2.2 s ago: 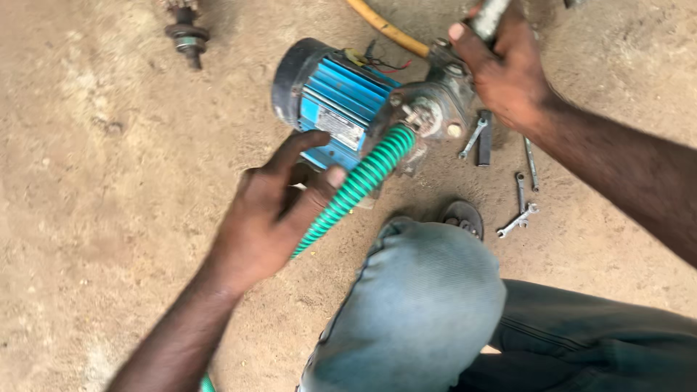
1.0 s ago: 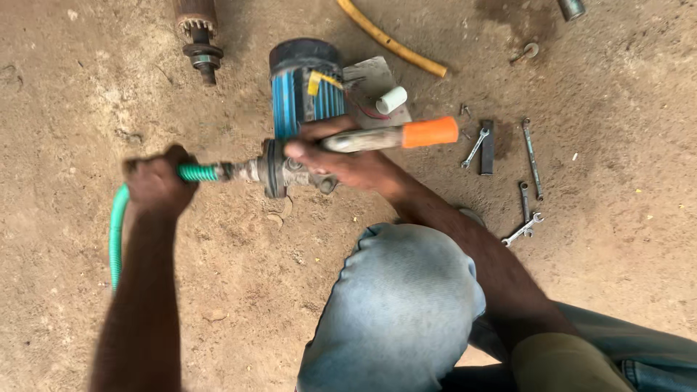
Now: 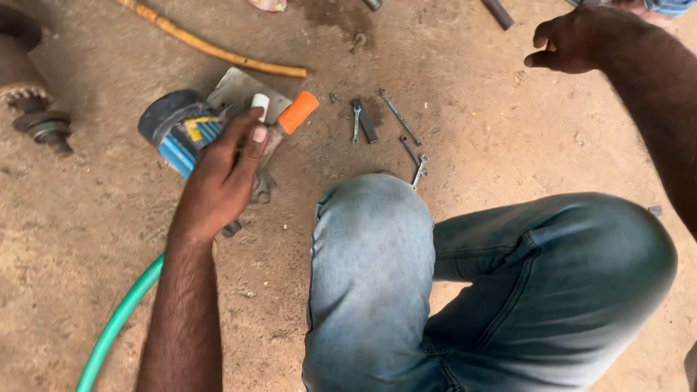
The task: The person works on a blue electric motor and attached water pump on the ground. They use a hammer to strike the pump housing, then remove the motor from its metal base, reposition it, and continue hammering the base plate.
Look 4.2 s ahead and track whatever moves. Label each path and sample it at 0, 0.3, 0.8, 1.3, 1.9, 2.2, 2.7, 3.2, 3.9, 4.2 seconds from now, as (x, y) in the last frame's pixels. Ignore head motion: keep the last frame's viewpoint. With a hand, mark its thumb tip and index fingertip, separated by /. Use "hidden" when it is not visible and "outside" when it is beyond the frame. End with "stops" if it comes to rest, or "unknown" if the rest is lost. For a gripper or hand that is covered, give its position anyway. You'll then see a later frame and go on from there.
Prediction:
blue electric motor: (185, 133) (233, 100) (261, 68) (205, 79) (184, 137) (157, 138) (194, 145) (200, 145) (208, 148) (206, 145)
metal pump housing with orange-tipped pipe: (251, 191) (289, 158) (295, 107) (249, 125) (232, 188) (195, 190) (216, 193) (224, 197) stops
green ribbed hose: (114, 324) (201, 228) (170, 186) (139, 143) outside outside outside outside outside outside
sledgehammer with metal handle: (498, 13) (498, 13) hidden hidden outside outside (267, 32) (283, 113) (261, 85) (258, 4)
left hand: (264, 136)/(260, 115) (289, 123)/(281, 122) (308, 96)/(296, 107) (291, 131)/(281, 151) (297, 163)/(297, 174) (237, 191)/(256, 182) (249, 206)/(264, 197) (263, 209)/(275, 203) (273, 214)/(284, 209) (266, 209)/(278, 203)
right hand: (525, 65)/(537, 39) (557, 53)/(572, 43) (497, 46)/(502, 51) (476, 72)/(472, 74) (453, 12)/(426, 4) (299, 22)/(306, 12) (352, 83)/(355, 68) (369, 134)/(362, 131) (349, 108)/(342, 100) (327, 73)/(331, 65)

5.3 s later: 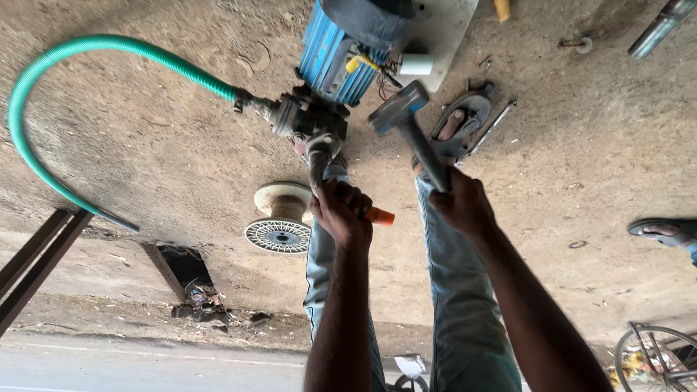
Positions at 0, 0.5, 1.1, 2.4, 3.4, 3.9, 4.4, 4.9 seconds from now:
metal pump housing with orange-tipped pipe: (311, 125) (308, 128) (303, 128) (294, 123) (302, 128) (304, 124) (301, 125) (305, 128)
green ribbed hose: (49, 60) (45, 56) (40, 59) (16, 53) (30, 54) (47, 36) (49, 28) (49, 40)
sledgehammer with metal handle: (421, 147) (391, 152) (387, 157) (386, 156) (479, 151) (411, 156) (377, 163) (428, 149)
left hand: (325, 185)/(335, 193) (325, 188)/(331, 191) (322, 189)/(328, 193) (319, 185)/(321, 194) (322, 182)/(324, 193) (319, 191)/(325, 198) (312, 190)/(321, 201) (317, 194)/(324, 203)
right hand: (436, 193)/(440, 183) (415, 196)/(417, 180) (409, 200)/(414, 183) (406, 199)/(409, 183) (457, 196)/(468, 194) (422, 203)/(431, 199) (393, 206)/(399, 194) (417, 194)/(426, 180)

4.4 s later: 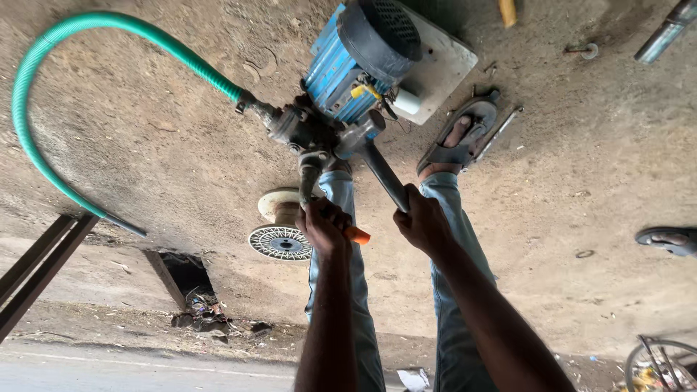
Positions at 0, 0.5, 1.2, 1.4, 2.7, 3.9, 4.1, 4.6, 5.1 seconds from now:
metal pump housing with orange-tipped pipe: (305, 131) (310, 134) (305, 137) (307, 149) (287, 150) (291, 145) (286, 145) (249, 120) (243, 130)
green ribbed hose: (57, 35) (56, 45) (206, 70) (127, 56) (174, 63) (246, 106) (243, 105) (155, 80) (53, 51)
sledgehammer with metal handle: (381, 169) (434, 154) (374, 109) (357, 131) (504, 155) (460, 242) (433, 253) (439, 254) (436, 241)
left hand: (316, 197)/(325, 207) (322, 201)/(329, 210) (330, 205)/(328, 214) (325, 205)/(325, 216) (292, 199)/(302, 207) (266, 195)/(277, 199) (260, 197)/(272, 197) (217, 171)/(231, 173) (262, 206)/(263, 196)
right hand: (398, 212)/(404, 200) (423, 200)/(432, 185) (382, 168)/(384, 147) (382, 174)/(387, 159) (474, 207)/(485, 208) (460, 284)/(471, 280) (434, 289)/(443, 284) (444, 293)/(455, 294) (440, 283)/(452, 284)

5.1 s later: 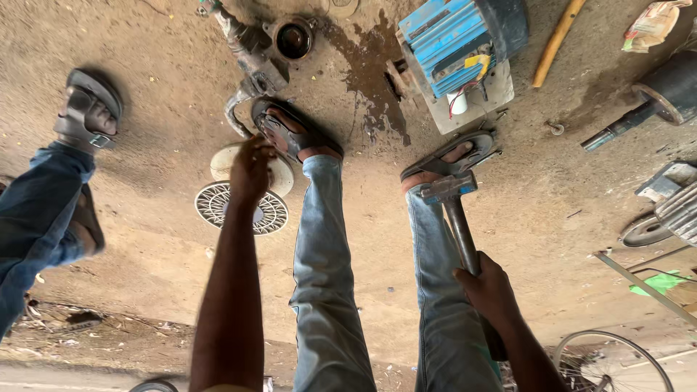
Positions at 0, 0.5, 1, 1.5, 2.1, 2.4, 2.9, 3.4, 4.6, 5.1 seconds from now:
blue electric motor: (460, 46) (460, 46) (460, 46) (460, 46) (460, 46) (460, 46) (460, 46) (460, 46) (464, 52) (457, 95)
sledgehammer with metal handle: (461, 234) (515, 249) (564, 218) (551, 211) stops
left hand: (264, 152)/(265, 141) (281, 260)/(279, 251) (285, 321)/(275, 310) (287, 319)/(278, 304) (212, 291)/(212, 272) (287, 243)/(285, 226) (379, 175)/(367, 159) (381, 100)/(369, 73) (396, 104)/(407, 97) (409, 145)/(427, 132)
right hand: (456, 273)/(465, 275) (505, 268)/(506, 269) (568, 251)/(575, 227) (517, 292)/(513, 284) (444, 333)/(448, 323) (432, 324)/(436, 315) (442, 254)/(445, 247) (450, 164)/(454, 155) (487, 119)/(513, 95) (478, 143)/(464, 116)

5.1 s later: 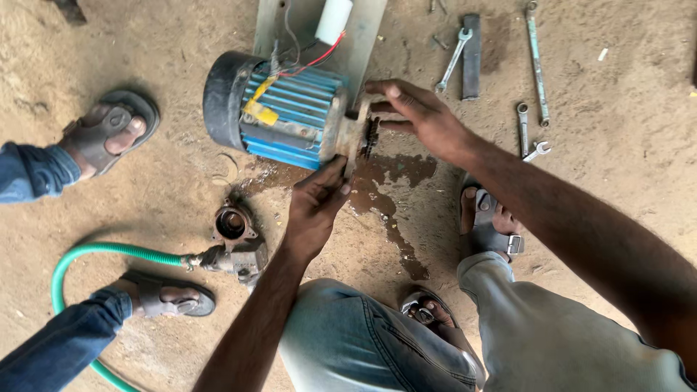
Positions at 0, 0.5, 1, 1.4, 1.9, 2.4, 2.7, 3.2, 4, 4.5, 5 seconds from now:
blue electric motor: (283, 111) (285, 112) (347, 127) (390, 129) (373, 139) (370, 139) (352, 137) (304, 129) (310, 120) (308, 108) (311, 107)
grey metal base plate: (318, 38) (318, 38) (318, 38) (318, 38) (318, 38) (333, 33) (327, 30) (324, 38) (333, 30) (333, 17) (327, 6)
left hand: (350, 190)/(347, 158) (353, 204)/(344, 157) (421, 168)/(417, 129) (388, 184)/(321, 105) (364, 199)/(282, 126) (267, 114)/(260, 90) (258, 101)/(257, 83) (257, 113)/(245, 103) (253, 126)/(271, 129) (293, 153)/(290, 139) (298, 160)/(272, 125)
right hand: (395, 88)/(369, 91) (361, 162)/(373, 111) (427, 106)/(398, 63) (457, 97)/(428, 76) (431, 175)/(416, 98) (391, 165)/(357, 150) (356, 166)/(326, 127) (344, 167)/(279, 102) (330, 170)/(292, 80) (306, 141)/(297, 43) (309, 123)/(307, 39)

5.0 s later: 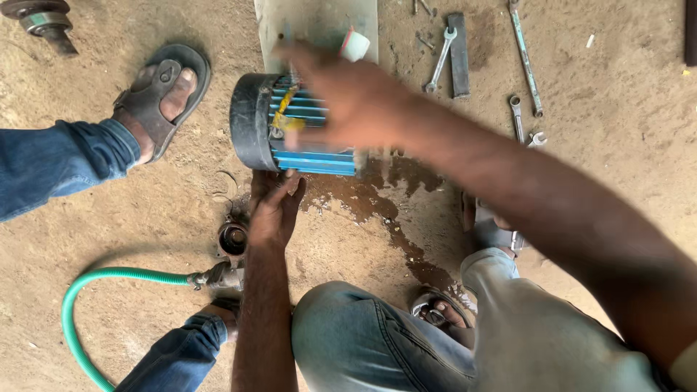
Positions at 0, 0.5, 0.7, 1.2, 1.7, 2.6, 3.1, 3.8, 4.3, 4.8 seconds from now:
blue electric motor: (303, 124) (303, 124) (303, 124) (345, 135) (358, 131) (364, 73) (384, 85) (391, 83) (365, 99) (405, 72)
grey metal base plate: (318, 27) (328, 46) (334, 26) (342, 44) (345, 38) (388, 137) (416, 126) (425, 122) (429, 116) (432, 121)
white cylindrical capacitor: (355, 46) (355, 8) (308, 52) (333, 91) (351, 102) (397, 29) (414, 13) outside (397, 28) (481, 37)
left hand: (298, 177)/(271, 144) (300, 182)/(283, 149) (299, 173)/(293, 149) (341, 186)/(319, 159) (355, 211)/(386, 135) (290, 100)/(315, 92) (354, 130)/(395, 107) (378, 107)/(391, 111) (388, 95)/(384, 97) (393, 96)/(385, 98)
right hand: (307, 141)/(300, 61) (380, 37)/outside (319, 86)/(322, 38) (331, 180)/(313, 81) (350, 152)/(318, 118) (379, 120)/(370, 11) (387, 108)/outside (415, 85)/outside (412, 95)/(386, 41) (454, 158)/(496, 58)

